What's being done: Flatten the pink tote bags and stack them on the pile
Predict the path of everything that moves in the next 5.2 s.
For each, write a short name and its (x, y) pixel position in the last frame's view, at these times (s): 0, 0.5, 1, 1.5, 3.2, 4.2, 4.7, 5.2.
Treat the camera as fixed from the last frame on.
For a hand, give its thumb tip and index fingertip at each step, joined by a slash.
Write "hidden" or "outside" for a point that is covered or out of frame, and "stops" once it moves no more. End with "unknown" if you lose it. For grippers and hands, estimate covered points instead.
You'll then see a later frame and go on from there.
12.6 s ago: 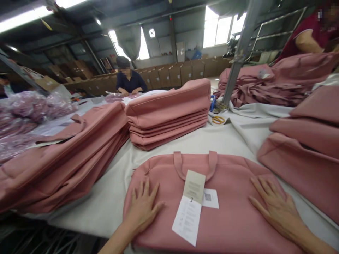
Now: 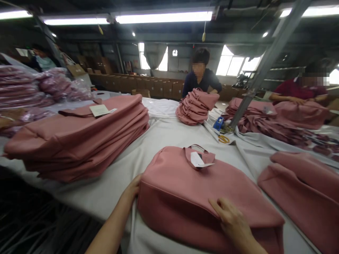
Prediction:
pink tote bag with tags: (207, 194) (199, 183) (198, 192) (202, 192) (198, 177) (194, 183) (190, 182) (184, 179)
left hand: (150, 166)/(155, 169) (160, 157)/(167, 164) (150, 154)/(150, 156) (156, 238)/(169, 225) (155, 188)/(155, 177) (182, 216)/(189, 190) (232, 197)/(235, 200) (232, 220)/(228, 220)

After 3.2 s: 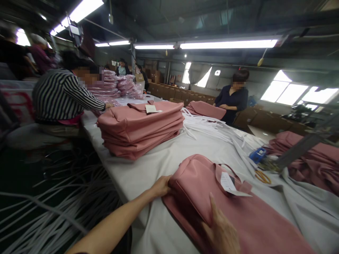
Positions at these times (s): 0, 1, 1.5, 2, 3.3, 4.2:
pink tote bag with tags: (228, 208) (221, 213) (215, 209) (209, 202) (230, 219) (231, 233)
left hand: (177, 195)/(178, 184) (198, 244)/(211, 218) outside outside outside outside
right hand: (209, 219)/(214, 198) (208, 251)/(205, 229) outside outside outside/(257, 249) outside

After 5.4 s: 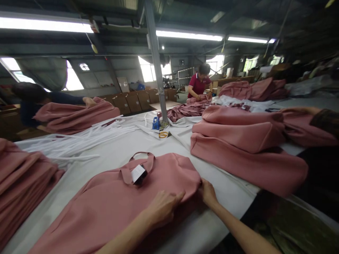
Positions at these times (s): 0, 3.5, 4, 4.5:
pink tote bag with tags: (124, 208) (143, 193) (145, 194) (148, 215)
left hand: (172, 207)/(184, 192) (98, 243)/(98, 223) (78, 245)/(49, 240) outside

